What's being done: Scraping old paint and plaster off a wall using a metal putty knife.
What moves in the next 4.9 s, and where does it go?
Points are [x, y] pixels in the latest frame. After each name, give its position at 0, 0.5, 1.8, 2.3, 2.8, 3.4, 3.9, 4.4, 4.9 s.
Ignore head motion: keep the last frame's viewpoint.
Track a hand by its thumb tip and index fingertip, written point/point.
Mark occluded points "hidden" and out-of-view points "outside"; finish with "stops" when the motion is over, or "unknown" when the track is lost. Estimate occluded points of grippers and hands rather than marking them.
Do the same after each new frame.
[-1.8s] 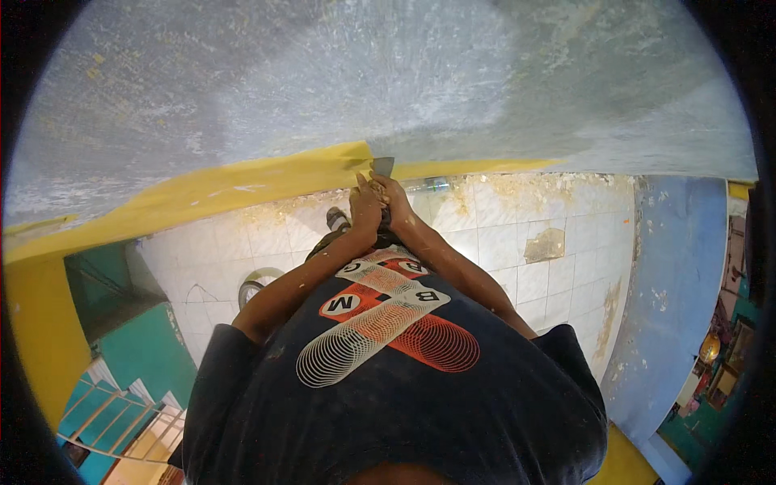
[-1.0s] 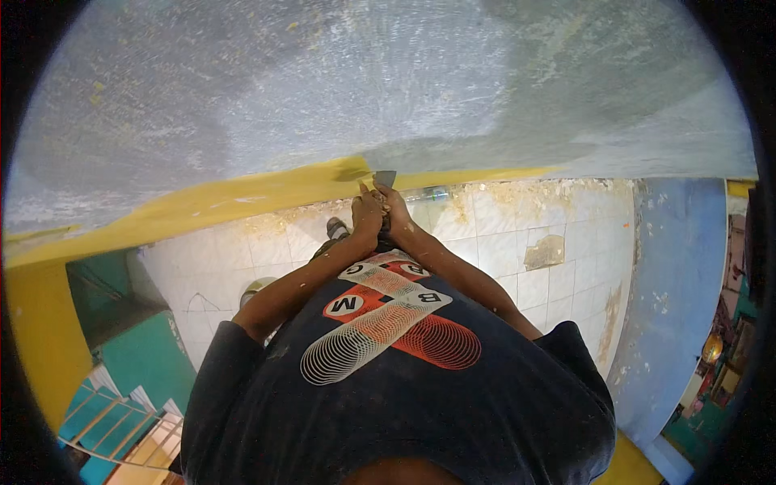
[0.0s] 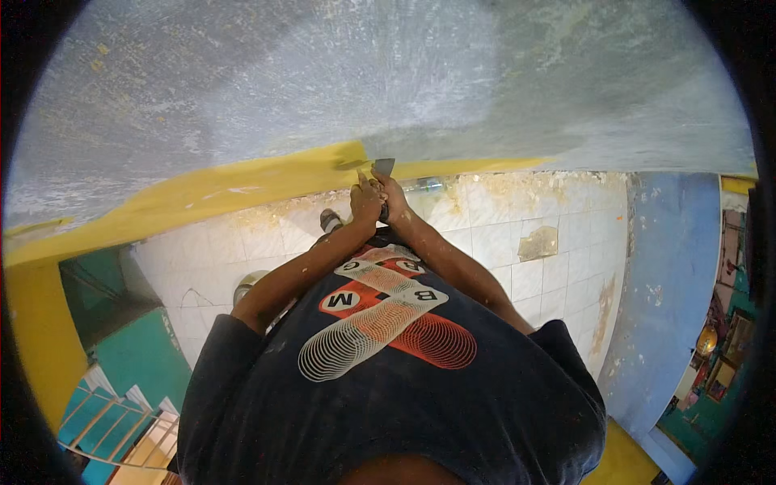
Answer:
metal putty knife: [383, 177] [382, 176] [479, 233] [416, 192] [393, 173] stops
left hand: [363, 171]/[374, 187] [363, 169]/[374, 186] [310, 243]/[305, 259] [387, 201]/[387, 208] [387, 172]/[396, 175] [380, 183]/[395, 194] [377, 183]/[392, 194] [371, 185]/[392, 196] [373, 188]/[392, 197]
right hand: [373, 171]/[379, 185] [376, 166]/[381, 181] [478, 221]/[479, 223] [412, 185]/[414, 185] [388, 174]/[392, 179] stops

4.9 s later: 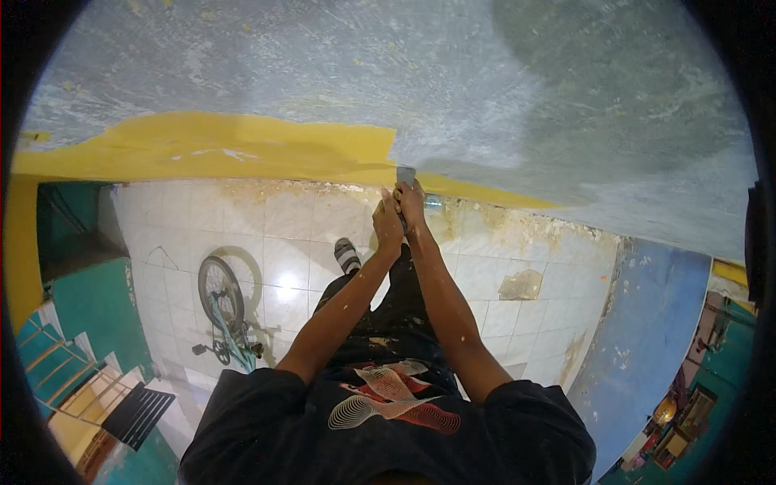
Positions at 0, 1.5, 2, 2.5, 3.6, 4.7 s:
metal putty knife: [405, 184] [402, 180] [400, 179] [402, 180] [397, 177] [391, 176]
left hand: [383, 190]/[400, 205] [376, 186]/[395, 208] [375, 188]/[394, 209] [378, 188]/[395, 209] [372, 181]/[390, 194] [367, 184]/[383, 204]
right hand: [399, 182]/[403, 183] [396, 175]/[398, 181] [394, 177]/[393, 182] [394, 178]/[392, 174] [388, 172]/[388, 182] [381, 174]/[377, 178]

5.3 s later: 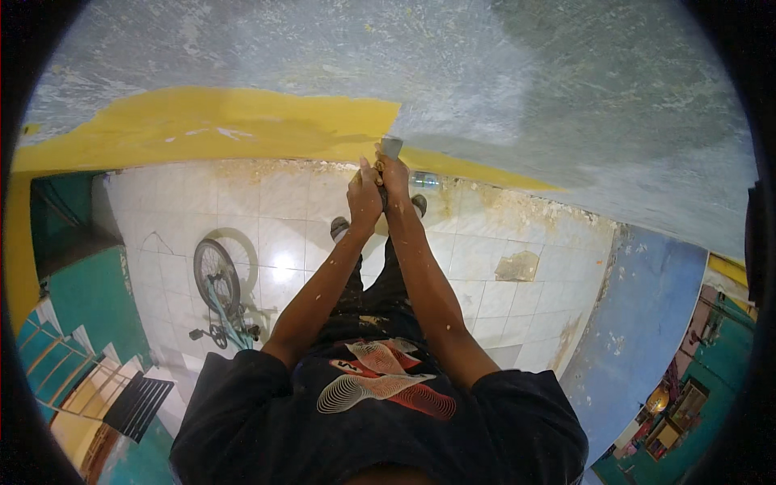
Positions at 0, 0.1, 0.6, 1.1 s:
right hand: [380, 151]/[377, 148] [379, 152]/[376, 148] [381, 148]/[379, 158] [381, 151]/[381, 166]

